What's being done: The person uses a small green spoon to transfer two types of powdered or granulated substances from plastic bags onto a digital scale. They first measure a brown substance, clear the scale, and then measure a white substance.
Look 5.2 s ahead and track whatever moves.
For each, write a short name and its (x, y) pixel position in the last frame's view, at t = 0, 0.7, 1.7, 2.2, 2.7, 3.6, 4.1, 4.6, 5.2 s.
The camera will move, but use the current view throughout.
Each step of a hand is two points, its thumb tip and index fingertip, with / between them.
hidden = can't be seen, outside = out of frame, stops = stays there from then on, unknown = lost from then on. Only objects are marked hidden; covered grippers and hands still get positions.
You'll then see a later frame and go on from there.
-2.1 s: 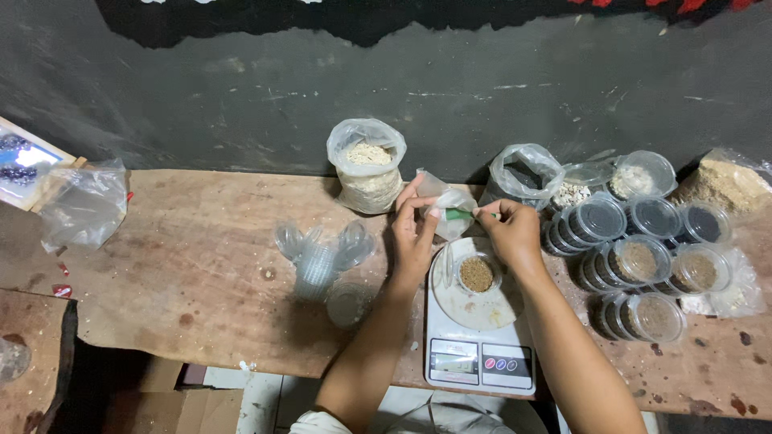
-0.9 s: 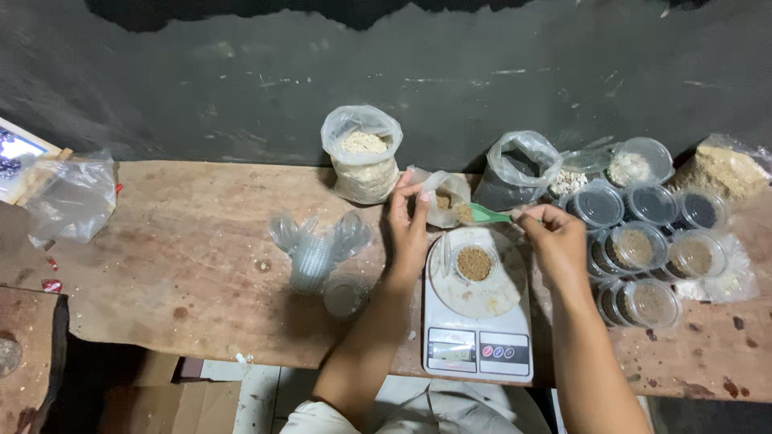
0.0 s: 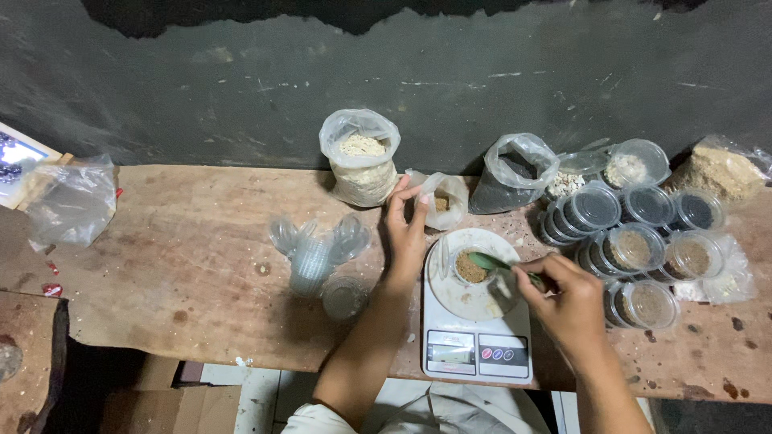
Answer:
small green spoon: (495, 264) (451, 199) (453, 204) (474, 213) (498, 256) (520, 246) (465, 208) (460, 201) (465, 208)
left hand: (423, 200)/(421, 191) (430, 197)/(427, 193) (427, 198)/(424, 192) (421, 198)/(417, 191) (419, 199)/(416, 192) (416, 201)/(415, 194) (419, 199)/(417, 191) (431, 229)/(421, 181) (433, 209)/(426, 187)
right hand: (515, 275)/(519, 272) (466, 212)/(473, 212) (471, 202)/(468, 203) (497, 215)/(493, 216) (518, 266)/(518, 263) (551, 259)/(556, 260) (485, 209)/(489, 210) (481, 201)/(480, 199) (476, 205)/(475, 211)

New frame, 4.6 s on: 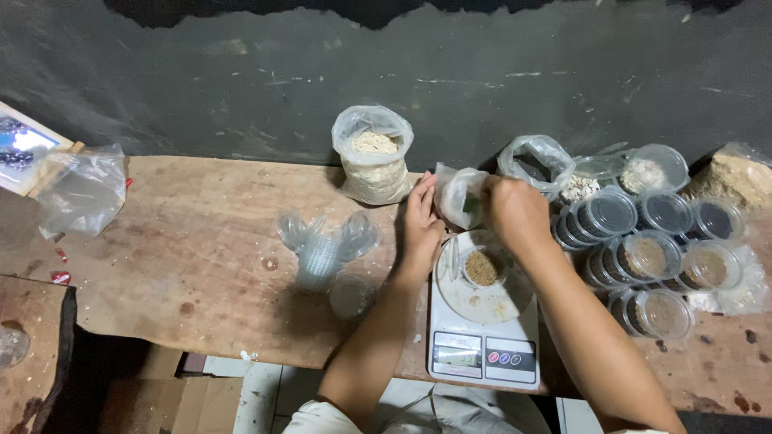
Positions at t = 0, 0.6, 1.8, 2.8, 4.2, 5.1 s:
small green spoon: (472, 201) (476, 209) (502, 228) (515, 252) (499, 259) (536, 255)
left hand: (441, 229)/(433, 180) (443, 208)/(437, 186) (427, 213)/(421, 189) stops
right hand: (493, 202)/(491, 200) (487, 205)/(486, 212) (533, 234)/(524, 232) (555, 251)/(554, 251) (528, 260)/(526, 259) (577, 266)/(580, 268)

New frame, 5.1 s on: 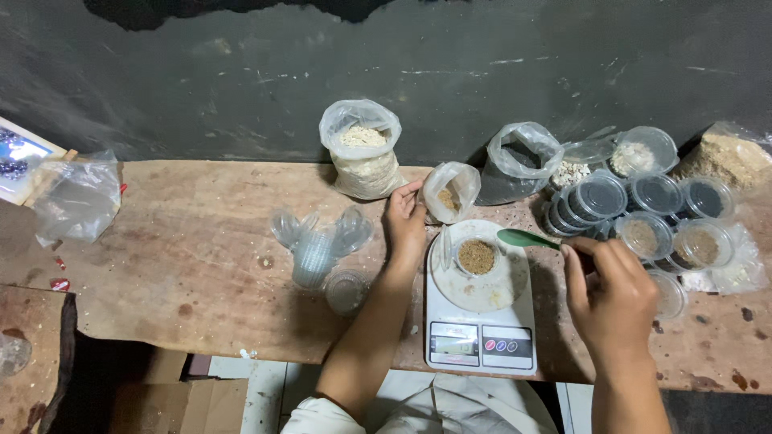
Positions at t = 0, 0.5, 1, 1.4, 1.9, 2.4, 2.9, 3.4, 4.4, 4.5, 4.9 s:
small green spoon: (526, 240) (504, 253) (492, 262) (497, 251) (503, 245) (502, 207) (460, 186) (452, 201) stops
left hand: (424, 203)/(418, 185) (424, 208)/(419, 185) (424, 206)/(419, 184) (423, 207)/(419, 184) (424, 208)/(419, 185) (424, 209)/(419, 185) (428, 206)/(422, 184) (421, 213)/(424, 187) (462, 274)/(472, 265) (469, 270)/(469, 264) (468, 268)/(474, 266)
right hand: (568, 249)/(571, 251) (540, 260)/(540, 259) (521, 253)/(520, 256) (532, 249)/(527, 247) (542, 237)/(537, 240) (537, 204)/(529, 208) (477, 186)/(482, 186) (552, 219)/(570, 189) (535, 289)/(544, 263) (506, 289)/(514, 262) (479, 291)/(476, 261)

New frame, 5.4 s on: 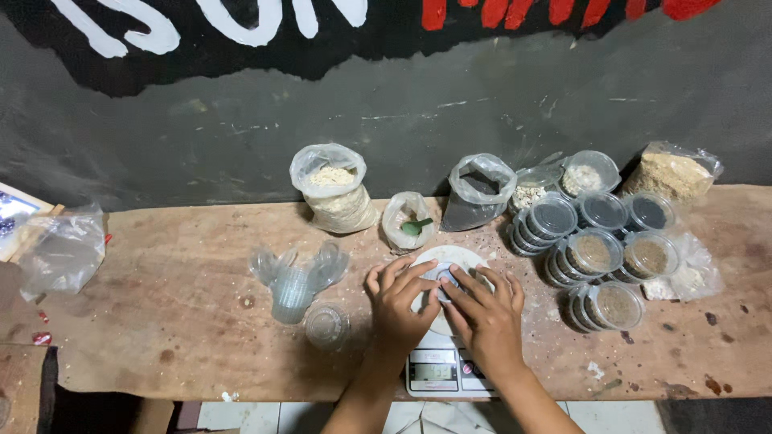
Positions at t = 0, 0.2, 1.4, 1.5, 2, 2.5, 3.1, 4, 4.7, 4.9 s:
clear lidded cup of brown granules: (444, 281) (445, 282) (617, 385) (645, 375) (664, 338) (654, 335) (643, 326) stops
stack of empty clear plastic cups: (292, 291) (292, 291) (292, 291) (292, 291) (292, 291) (292, 291) (292, 291) (307, 284) (319, 302) (335, 303)
left hand: (431, 289)/(436, 290) (431, 288)/(438, 290) (414, 288)/(420, 285) (414, 288)/(421, 285) (408, 287)/(408, 281) (406, 285)/(409, 279) (342, 352)/(337, 347) (322, 308)/(271, 287) (339, 333)/(280, 308) (348, 334)/(293, 309)
right hand: (447, 303)/(443, 280) (448, 304)/(444, 281) (609, 392)/(617, 383) (638, 370)/(655, 373) (658, 333)/(674, 317) (629, 335)/(645, 311) (703, 355)/(720, 331) (426, 323)/(424, 298) (356, 313)/(354, 308) (349, 338)/(340, 321)

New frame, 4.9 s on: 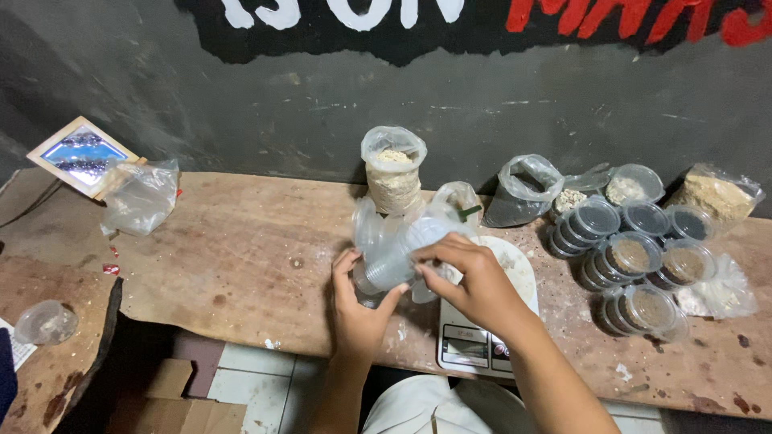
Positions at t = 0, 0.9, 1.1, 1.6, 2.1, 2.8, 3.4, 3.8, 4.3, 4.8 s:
small green spoon: (468, 212) (468, 212) (468, 212) (468, 212) (468, 212) (468, 212) (468, 212) (468, 212) (445, 216) (433, 129)
stack of empty clear plastic cups: (388, 262) (391, 273) (392, 274) (344, 259) (356, 246) stops
clear plastic cup with hinged lid: hidden (432, 277) (434, 278) (476, 262) (489, 275) (489, 271) (489, 267) (479, 266) stops
left hand: (402, 285)/(359, 253) (411, 285)/(370, 253) (411, 287)/(371, 254) (357, 268)/(315, 251) (361, 252)/(332, 234) (424, 216)/(427, 216) (419, 202)/(431, 198) (420, 225)/(433, 210) (438, 261)/(426, 235) (425, 242)/(417, 237)
right hand: (417, 272)/(408, 260) (419, 297)/(405, 287) (421, 296)/(407, 284) (491, 268)/(479, 260) (497, 297)/(494, 292) (508, 275)/(502, 260) (510, 262)/(503, 254) (514, 229)/(512, 212) (450, 220)/(451, 215) (458, 117)/(447, 117)

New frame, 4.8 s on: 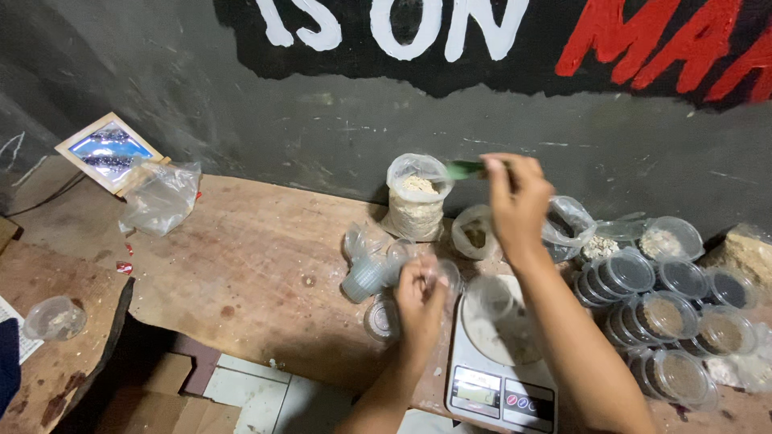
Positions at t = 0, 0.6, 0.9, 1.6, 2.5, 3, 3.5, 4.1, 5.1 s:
small green spoon: (464, 169) (445, 181) (443, 177) (451, 172) (513, 213) (539, 294) (522, 301) (439, 171) (442, 173)
clear plastic cup with hinged lid: (504, 319) (504, 319) (504, 319) (504, 319) (499, 304) (505, 305) (507, 305) (498, 301) (498, 301)
left hand: (444, 281)/(436, 276) (445, 250)/(436, 247) (445, 249)/(437, 246) (460, 273)/(455, 275) (481, 293)/(464, 302) (490, 296)/(472, 307) (493, 299)/(475, 307) (434, 280)/(410, 221) (441, 277)/(437, 227)
right hand: (493, 161)/(481, 158) (450, 171)/(442, 178) (451, 172)/(441, 176) (469, 163)/(459, 163) (534, 206)/(523, 200) (557, 289)/(545, 285) (539, 302)/(533, 302) (455, 164)/(446, 162) (465, 164)/(456, 165)

